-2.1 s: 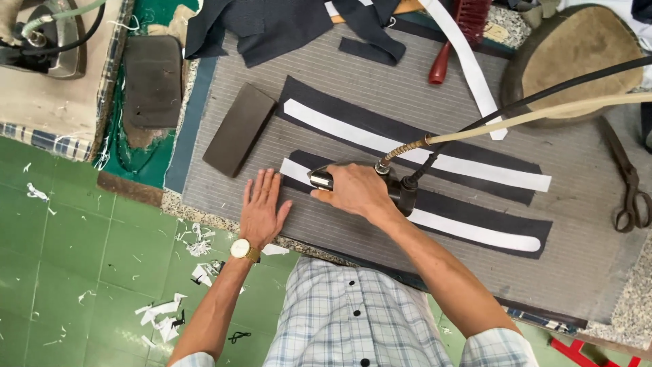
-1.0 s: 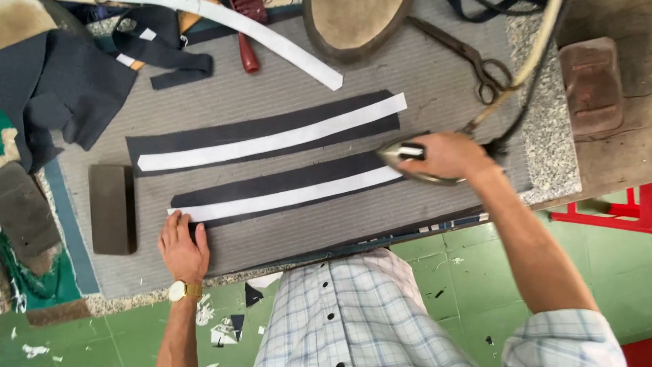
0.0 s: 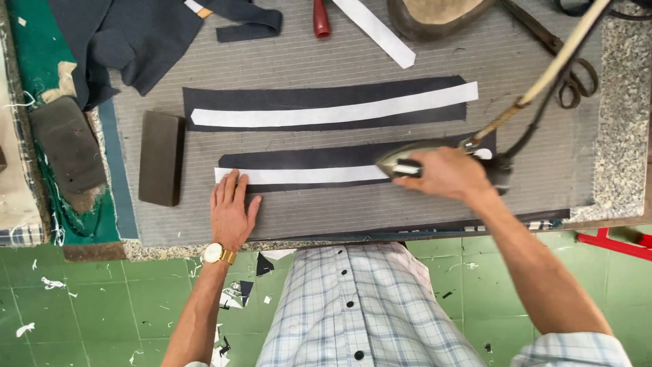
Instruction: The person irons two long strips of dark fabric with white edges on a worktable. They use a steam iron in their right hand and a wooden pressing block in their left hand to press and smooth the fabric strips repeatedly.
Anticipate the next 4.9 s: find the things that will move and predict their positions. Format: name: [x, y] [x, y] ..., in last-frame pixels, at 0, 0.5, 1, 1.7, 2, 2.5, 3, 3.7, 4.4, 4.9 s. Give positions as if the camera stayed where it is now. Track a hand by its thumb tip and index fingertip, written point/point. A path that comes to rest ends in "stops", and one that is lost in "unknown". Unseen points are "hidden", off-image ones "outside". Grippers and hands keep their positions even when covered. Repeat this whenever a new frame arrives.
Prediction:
steam iron with hose: [444, 167] [288, 181] [224, 170] [381, 175] [431, 171] [383, 177] [363, 176] [549, 144] [507, 155] [360, 176]
dark wooden pressing block: [162, 158] [162, 158] [161, 153] [229, 165] [299, 173] [243, 178] stops
left hand: [259, 197]/[246, 176] [238, 201]/[221, 182] [175, 178]/[134, 167] [233, 193]/[210, 152] [295, 196]/[301, 154] [242, 200]/[241, 159] stops
right hand: [398, 191]/[410, 180] [242, 206]/[259, 194] [174, 192]/[199, 176] [330, 195]/[349, 194] [384, 186]/[403, 182] [335, 212]/[350, 195] [320, 207]/[333, 190] [497, 166]/[489, 151] [447, 186]/[461, 171] [308, 195]/[331, 180]

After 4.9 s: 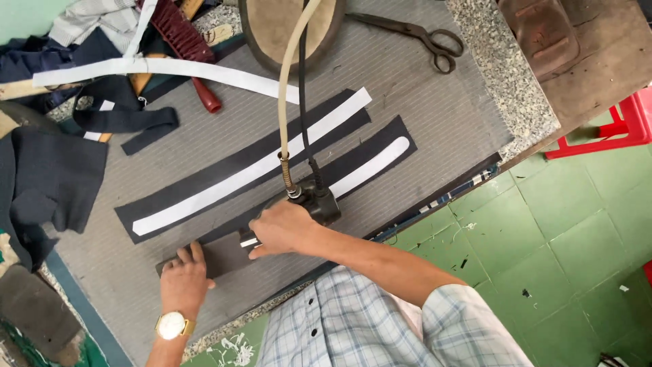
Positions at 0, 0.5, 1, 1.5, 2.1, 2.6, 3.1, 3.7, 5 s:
steam iron with hose: [293, 218] [297, 213] [373, 170] [448, 121] [382, 161] [288, 216] [207, 252] [261, 238] [398, 164]
dark wooden pressing block: [203, 260] [204, 261] [204, 262] [203, 264] [207, 262] [201, 262] [109, 274] [120, 280] [120, 280]
left hand: [212, 286]/[191, 245] [213, 288]/[192, 245] [212, 288]/[191, 247] [211, 285]/[191, 248] [213, 287]/[195, 246] [208, 284]/[186, 250] [135, 289]/[93, 292] [158, 288]/[131, 289] [279, 258]/[259, 241]
right hand: [251, 259]/[270, 234] [266, 267]/[286, 241] [344, 205]/[349, 196] [412, 148]/[425, 141] [351, 198]/[365, 188] [255, 253]/[269, 240] [174, 299]/[191, 275] [225, 285]/[241, 267] [366, 191]/[381, 180]

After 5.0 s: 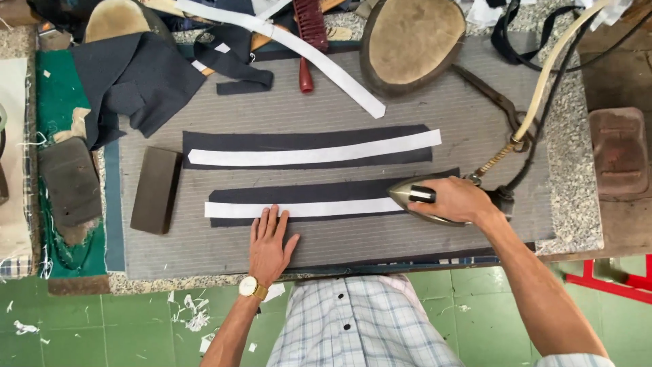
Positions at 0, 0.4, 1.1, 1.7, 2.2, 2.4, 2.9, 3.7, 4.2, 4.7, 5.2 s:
steam iron with hose: [448, 200] [356, 201] [375, 203] [493, 204] [418, 203] [351, 212] [282, 222] [486, 223] [538, 221] [546, 215] [543, 215]
dark wooden pressing block: [156, 190] [156, 190] [156, 190] [156, 190] [156, 190] [156, 190] [159, 183] [301, 203] [450, 193] stops
left hand: [297, 236]/[287, 212] [253, 230]/[232, 207] [250, 233]/[233, 206] [251, 226]/[234, 206] [252, 229]/[231, 207] [244, 231]/[226, 205] [178, 194]/[148, 182] [308, 228]/[308, 199] [443, 212]/[458, 190] stops
right hand: [409, 210]/[425, 207] [305, 219]/[323, 216] [333, 196]/[337, 191] [465, 175]/[491, 192] [370, 217]/[384, 212] [299, 226]/[306, 210] [228, 239]/[257, 238] [459, 187]/[476, 186] [513, 183]/[528, 206] [520, 180]/[533, 200] [515, 181]/[531, 200]

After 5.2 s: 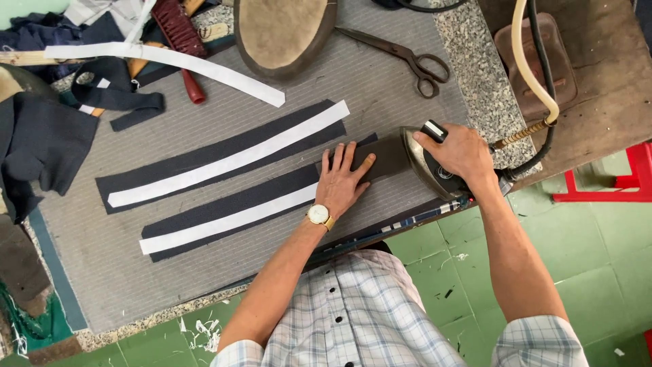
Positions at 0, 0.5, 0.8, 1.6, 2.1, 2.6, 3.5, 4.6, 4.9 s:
steam iron with hose: [451, 163] [449, 163] [448, 161] [420, 175] [415, 171] [434, 150] [229, 218] [329, 182] [391, 158]
dark wooden pressing block: [367, 161] [358, 169] [307, 192] [74, 263] stops
dark fabric strip with round-tipped white band: [270, 202] [270, 202] [217, 236] [215, 238] [240, 219] [267, 207] stops
left hand: [367, 182]/[374, 156] [359, 190]/[366, 162] [310, 212]/[313, 189] [79, 267]/[65, 257] [345, 218]/[325, 186] [233, 229]/[205, 214] [168, 251]/[156, 233] [165, 248]/[140, 241] [187, 242]/[169, 229]
right hand: [413, 137]/[440, 150] [414, 135]/[441, 145] [409, 138]/[434, 147] [393, 142]/[418, 149] [387, 144]/[407, 149] [411, 122]/[440, 134] [183, 246]/[208, 232] [293, 213]/[311, 204] [362, 180]/[382, 171]

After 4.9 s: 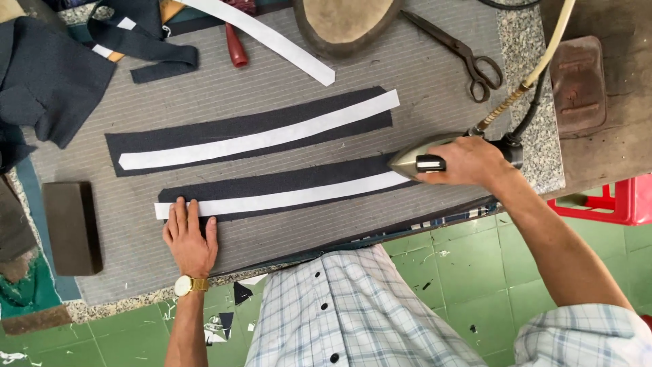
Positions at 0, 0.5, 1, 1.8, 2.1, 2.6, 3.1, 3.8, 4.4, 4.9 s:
steam iron with hose: [454, 159] [423, 169] [268, 207] [392, 188] [451, 175] [447, 175] [421, 176] [344, 188] [279, 206] [364, 186]
dark wooden pressing block: [72, 228] [72, 228] [72, 228] [72, 228] [72, 228] [72, 228] [72, 228] [72, 228] [73, 220] [89, 217]
left hand: [213, 218]/[194, 201] [213, 221]/[193, 203] [172, 231]/[157, 212] [233, 219]/[217, 198] [248, 221]/[235, 198] [253, 236]/[240, 210] [253, 244]/[233, 211] [241, 252]/[225, 217] [107, 211]/[57, 210] [123, 221]/[87, 212]
right hand: [420, 177]/[439, 170] [381, 204]/[395, 184] [215, 248]/[248, 226] [343, 215]/[354, 208] [411, 194]/[427, 187] [411, 190]/[424, 182] [385, 197]/[392, 183] [299, 217]/[311, 206] [229, 241]/[262, 228] [336, 204]/[349, 210]

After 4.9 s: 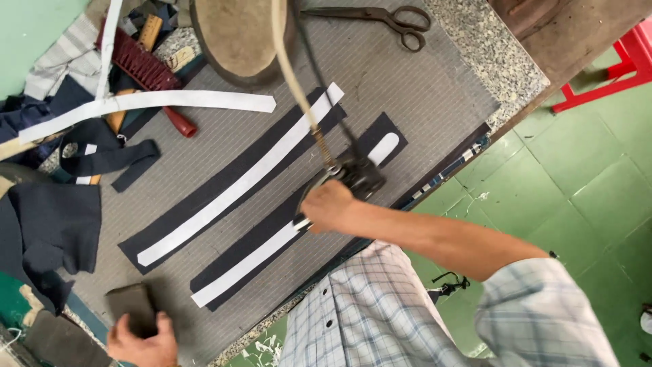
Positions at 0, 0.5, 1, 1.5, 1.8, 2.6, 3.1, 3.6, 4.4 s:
steam iron with hose: [337, 191] [419, 144] [467, 107] [479, 92] [480, 91] [466, 92] [461, 97] [403, 133] [195, 294]
dark wooden pressing block: [137, 319] [286, 246] [369, 163] [383, 145] [383, 146] [382, 146] [374, 164] [144, 328] [132, 337]
left hand: [160, 313]/[127, 319] [301, 255]/[293, 233] [389, 175]/[383, 150] [402, 156]/[399, 129] [401, 156]/[400, 128] [398, 160]/[397, 130] [392, 178]/[386, 150] [166, 318]/[127, 327] [140, 339]/[109, 343]
right hand: [320, 218]/[333, 219] [379, 169]/[398, 158] [423, 122]/[438, 119] [446, 91]/[467, 89] [439, 92]/[459, 89] [428, 84]/[452, 74] [424, 85]/[448, 81] [370, 148]/[381, 133] [171, 342]/[183, 316]

